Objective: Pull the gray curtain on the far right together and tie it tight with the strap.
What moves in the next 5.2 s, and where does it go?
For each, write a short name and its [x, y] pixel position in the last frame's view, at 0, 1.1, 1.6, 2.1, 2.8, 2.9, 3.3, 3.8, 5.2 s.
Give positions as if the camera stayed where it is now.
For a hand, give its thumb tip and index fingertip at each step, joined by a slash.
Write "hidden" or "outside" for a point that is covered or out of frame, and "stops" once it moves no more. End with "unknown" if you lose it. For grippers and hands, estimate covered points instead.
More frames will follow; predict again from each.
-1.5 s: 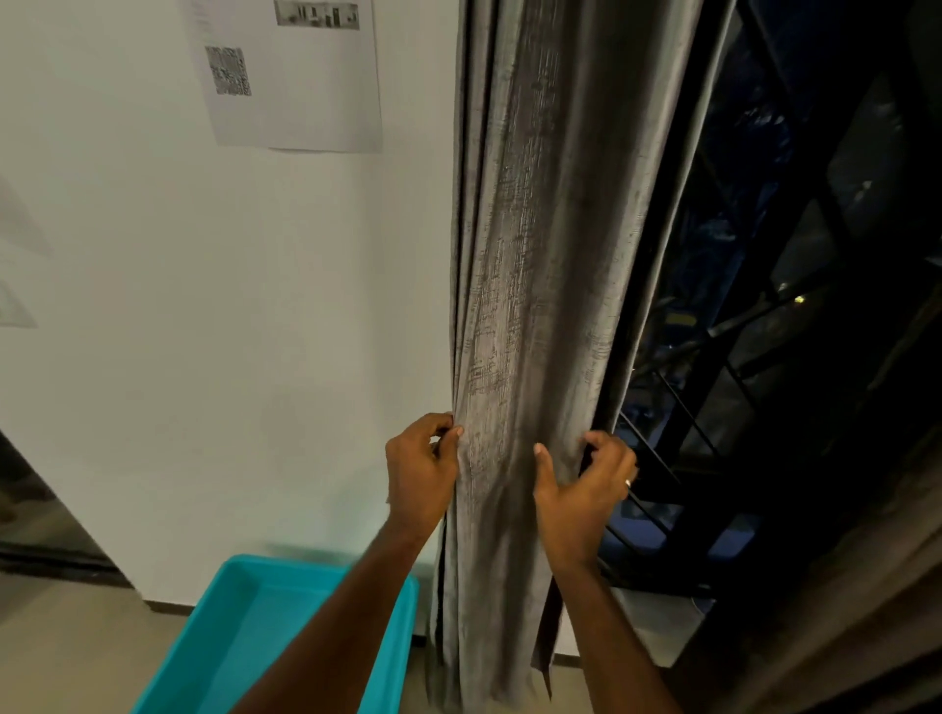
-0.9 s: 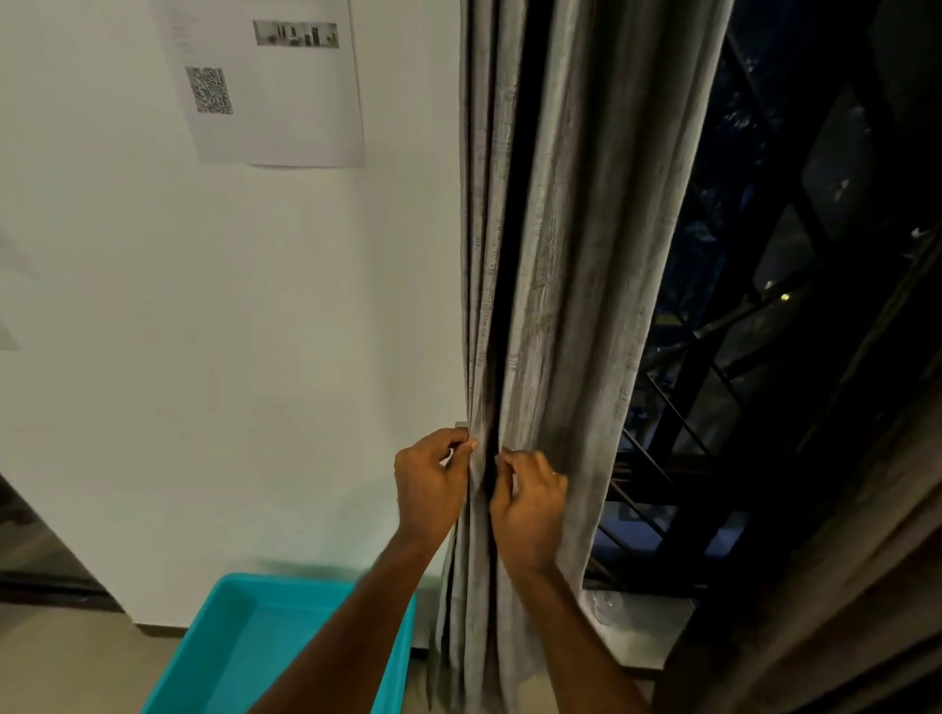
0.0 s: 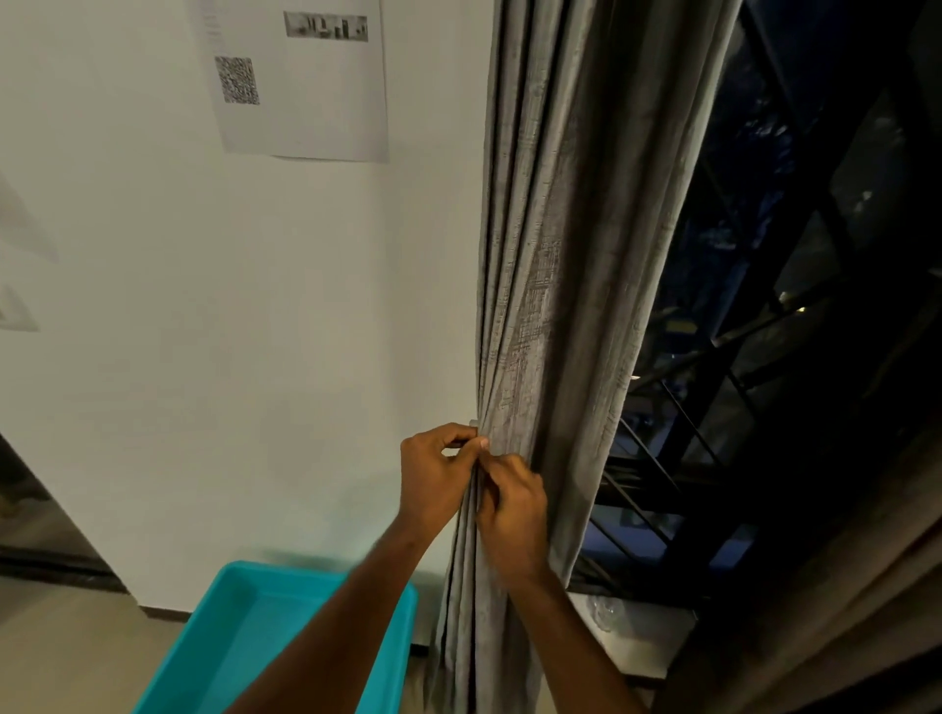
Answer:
gray curtain: [548, 324] [526, 325] [528, 321] [517, 317] [512, 311] [511, 310] [506, 307] [496, 308] [489, 314]
left hand: [481, 439]/[485, 433] [490, 437]/[495, 426] [477, 447]/[498, 434] [485, 451]/[480, 446] [478, 442]/[474, 439] [484, 438]/[475, 439] [482, 434]/[467, 430] [447, 436]/[447, 431] [457, 446]/[460, 432]
right hand: [485, 482]/[478, 464] [508, 472]/[499, 460] [481, 463]/[484, 462] [489, 456]/[482, 465] [477, 458]/[475, 462] [468, 462]/[471, 465] [459, 528]/[441, 504] [524, 431]/[551, 403] [459, 471]/[461, 449]

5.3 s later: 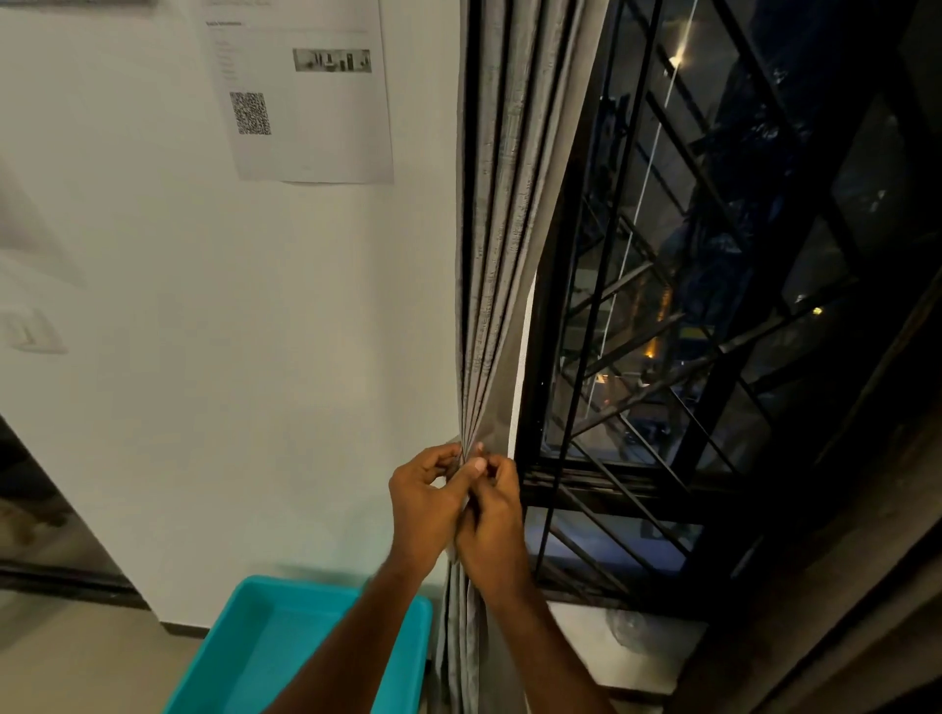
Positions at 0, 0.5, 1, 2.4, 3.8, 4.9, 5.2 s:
gray curtain: [493, 331] [490, 329] [481, 328] [486, 320] [464, 323] [457, 321] [455, 321]
left hand: [475, 459]/[470, 444] [459, 457]/[462, 454] [441, 442]/[438, 452] [451, 455]/[442, 451] [438, 458]/[437, 455] [431, 462]/[428, 470] [427, 463]/[425, 471]
right hand: [465, 496]/[467, 466] [505, 453]/[515, 419] [504, 470]/[507, 474] [521, 449]/[527, 440] [478, 488]/[466, 471] [449, 488]/[441, 489] unknown

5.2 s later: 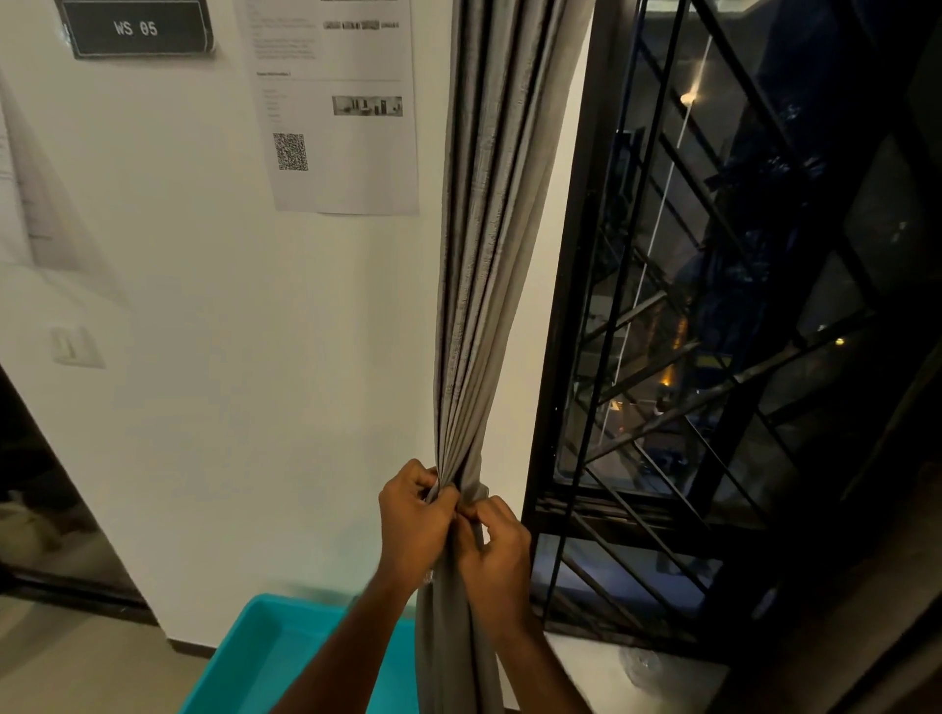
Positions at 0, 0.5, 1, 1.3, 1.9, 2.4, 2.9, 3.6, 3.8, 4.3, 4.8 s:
gray curtain: [474, 346] [469, 344] [464, 346] [469, 347] [492, 344] [489, 357] [505, 368] [505, 367] [504, 372] [564, 373] [642, 414]
gray fabric tie strap: [474, 482] [476, 470] [475, 475] [497, 483] [477, 495] [487, 497] [507, 485] [483, 511] [483, 518] [541, 532] [642, 560]
left hand: [444, 485]/[442, 492] [457, 478]/[440, 493] [451, 480]/[434, 479] [462, 469]/[440, 483] [458, 465]/[445, 467] [477, 465]/[473, 474] [488, 488]/[490, 485] [484, 513]/[482, 481] [483, 512]/[473, 476] [497, 494]/[504, 496] [537, 507]/[551, 506]

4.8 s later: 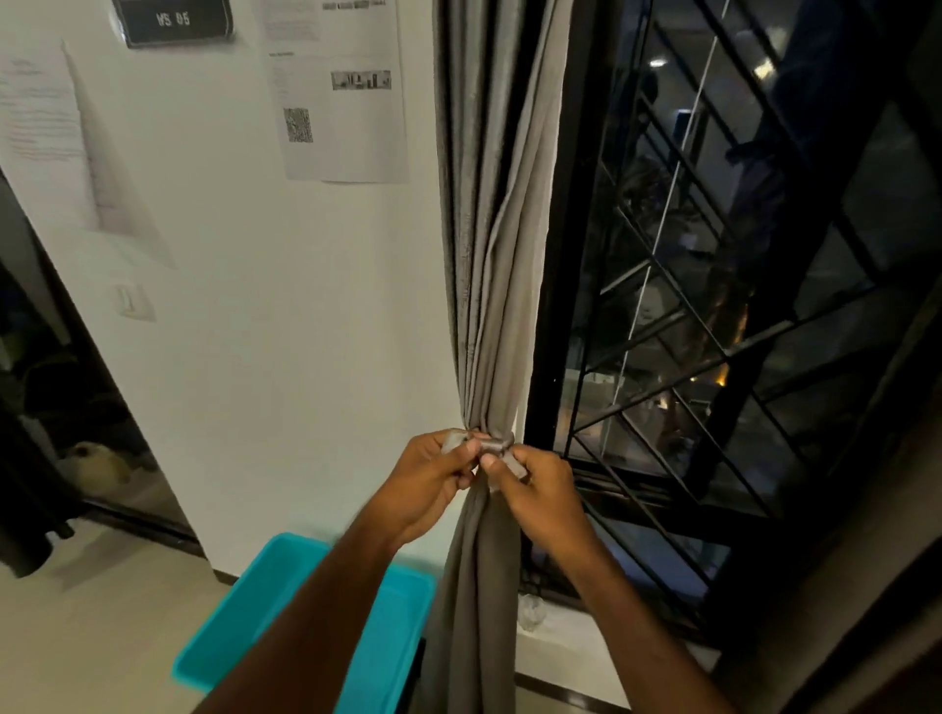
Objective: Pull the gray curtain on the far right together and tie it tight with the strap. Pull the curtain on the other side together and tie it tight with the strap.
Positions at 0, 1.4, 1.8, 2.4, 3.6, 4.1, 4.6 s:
gray curtain: [496, 324] outside stops
gray fabric tie strap: [487, 446] [521, 376] [521, 376] hidden hidden hidden hidden
dark brown glossy curtain: [854, 567] [854, 567] [854, 567] [854, 567] outside outside hidden
left hand: [475, 440]/[494, 443] [541, 453]/[517, 471] [696, 350]/[665, 369] outside outside outside unknown
right hand: [484, 455]/[480, 472] [551, 455]/[552, 458] [733, 414]/[727, 410] outside unknown

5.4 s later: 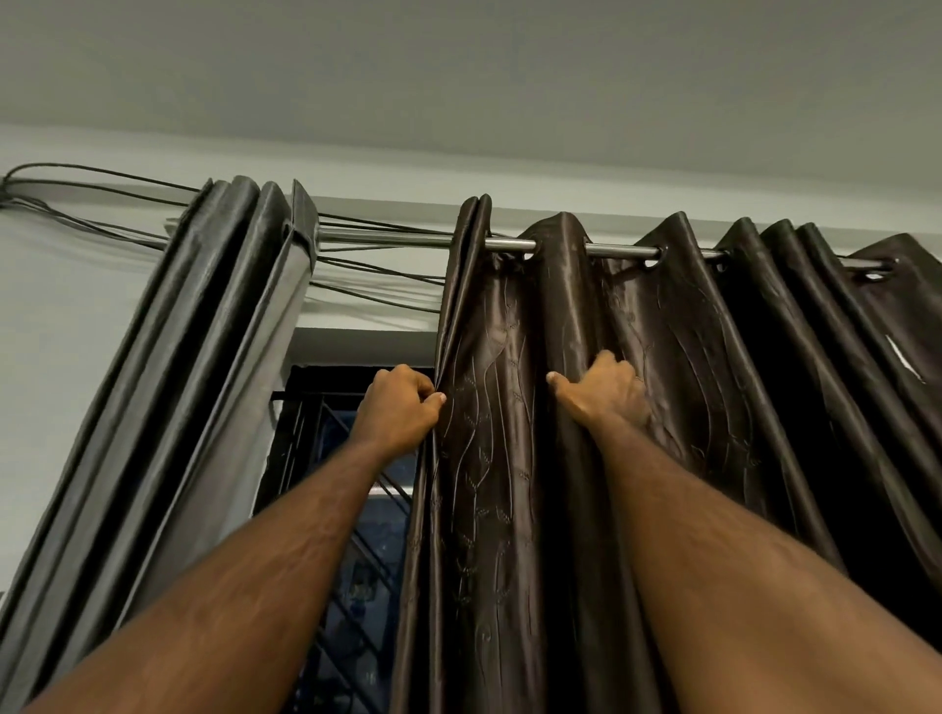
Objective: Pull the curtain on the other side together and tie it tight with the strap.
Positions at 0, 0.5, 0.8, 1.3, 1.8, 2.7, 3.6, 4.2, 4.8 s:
dark brown glossy curtain: [537, 471] [481, 459] [506, 479] [544, 489] [461, 490] outside outside outside outside
left hand: [442, 392]/[436, 416] [421, 393]/[420, 411] [454, 391]/[436, 426] [462, 411]/[459, 429] [435, 418]/[437, 432] outside/[491, 710] outside outside outside
right hand: [554, 377]/[597, 369] [429, 359]/[431, 371] [454, 387]/[441, 376] [605, 389]/[636, 376] [435, 373]/[445, 395] [519, 713]/[498, 689] outside outside outside

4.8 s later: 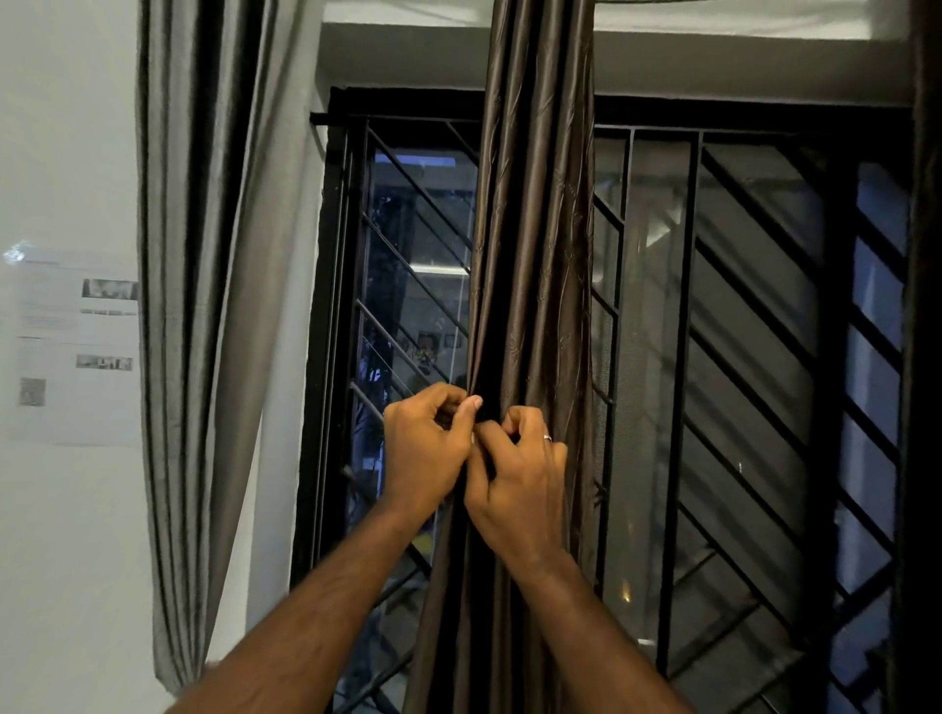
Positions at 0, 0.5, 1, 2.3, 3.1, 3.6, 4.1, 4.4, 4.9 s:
dark brown glossy curtain: [523, 390] [526, 386] [539, 392] [522, 394] [509, 396] [507, 398] [502, 395] [506, 397] [521, 395]
left hand: [475, 394]/[474, 410] [475, 394]/[472, 409] [488, 397]/[491, 413] [493, 400]/[499, 402] [465, 394]/[466, 408] [454, 391]/[455, 404] [456, 392]/[455, 404] [456, 392]/[455, 404] [482, 397]/[488, 396]
right hand: [475, 437]/[477, 435] [501, 436]/[499, 444] [494, 439]/[495, 443] [503, 428]/[498, 434] [536, 434]/[537, 420] [565, 409]/[577, 395] [538, 402]/[562, 397] [567, 408]/[567, 400] [536, 407]/[548, 387]

